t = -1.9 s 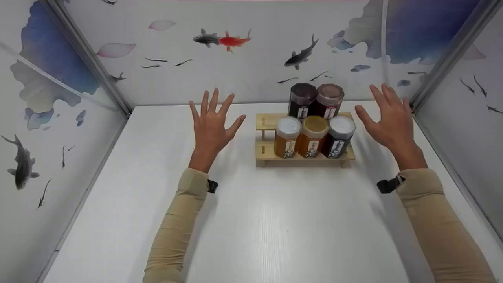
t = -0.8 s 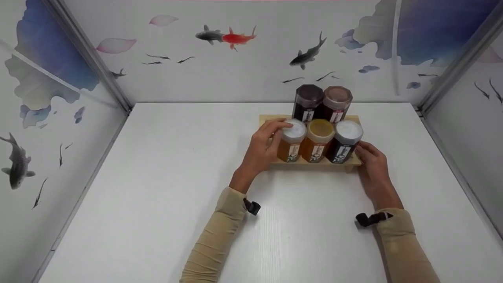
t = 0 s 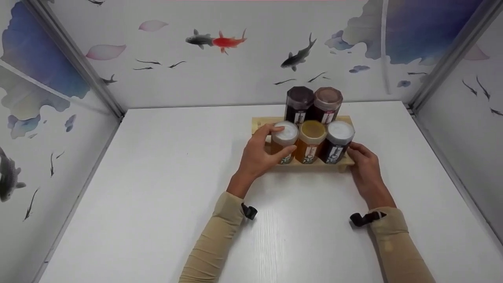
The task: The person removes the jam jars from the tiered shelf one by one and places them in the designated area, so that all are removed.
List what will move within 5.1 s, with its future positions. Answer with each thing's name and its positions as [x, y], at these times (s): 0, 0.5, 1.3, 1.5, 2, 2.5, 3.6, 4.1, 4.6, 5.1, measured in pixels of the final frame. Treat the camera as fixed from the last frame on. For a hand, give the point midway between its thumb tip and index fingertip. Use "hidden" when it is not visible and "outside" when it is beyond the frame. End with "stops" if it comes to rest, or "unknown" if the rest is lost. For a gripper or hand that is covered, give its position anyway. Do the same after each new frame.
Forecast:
amber jam jar with white top: [284, 142] [283, 143] [252, 124] [241, 122] [231, 126] [237, 135] [242, 136] stops
left hand: [291, 138] [291, 139] [257, 118] [246, 115] [236, 118] [242, 128] [253, 121] [304, 137] [316, 144] [312, 146]

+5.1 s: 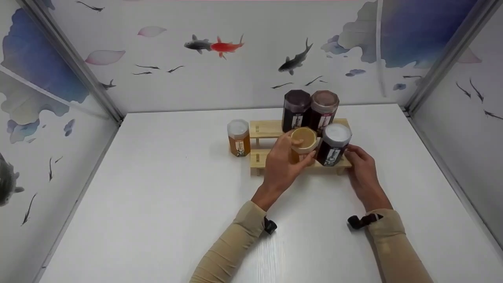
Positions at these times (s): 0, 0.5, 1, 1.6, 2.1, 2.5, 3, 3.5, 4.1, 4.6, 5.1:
orange jam jar with yellow top: [303, 146] [280, 131] [238, 116] [210, 120] [214, 135] [218, 139] stops
left hand: [310, 148] [288, 132] [245, 116] [219, 117] [220, 127] [222, 132] [221, 133] [225, 120] [307, 143] [338, 145] [338, 150]

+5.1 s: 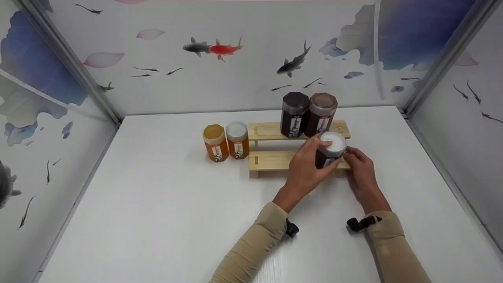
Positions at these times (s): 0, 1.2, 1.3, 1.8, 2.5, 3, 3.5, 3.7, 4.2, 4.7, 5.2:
black jam jar with white top: [330, 151] [275, 144] [270, 144] [239, 142] [238, 159] stops
dark purple jam jar: [295, 115] [295, 115] [295, 115] [295, 115] [295, 115] [295, 115] [295, 115] [295, 115] [293, 119] [273, 127] [237, 132]
left hand: [337, 152] [282, 142] [277, 142] [246, 138] [248, 151] [256, 148] [289, 127] [298, 115] [300, 118] [280, 125] [244, 131]

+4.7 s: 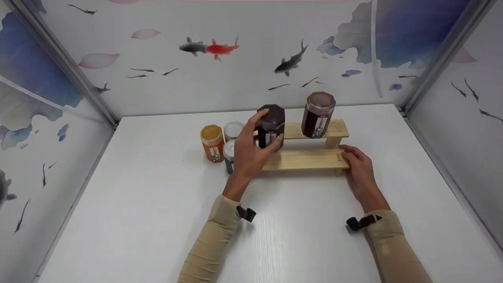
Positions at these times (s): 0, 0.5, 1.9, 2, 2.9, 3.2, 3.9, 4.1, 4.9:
dark purple jam jar: [270, 127] [234, 132] [212, 162] stops
dark red jam jar with pinkish top: [318, 115] [318, 115] [318, 115] [318, 115] [318, 115] [318, 115] [318, 115] [316, 116] [295, 133]
left hand: [277, 125] [242, 131] [221, 155] [222, 155] [257, 133] [290, 131] [321, 116] [319, 118] [301, 134]

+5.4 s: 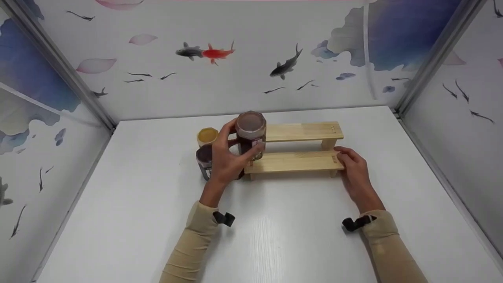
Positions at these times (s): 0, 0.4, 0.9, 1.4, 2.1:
dark red jam jar with pinkish top: [251, 135] [222, 137] [192, 137] [180, 140] [187, 158]
left hand: [256, 133] [225, 133] [195, 131] [182, 134] [189, 151]

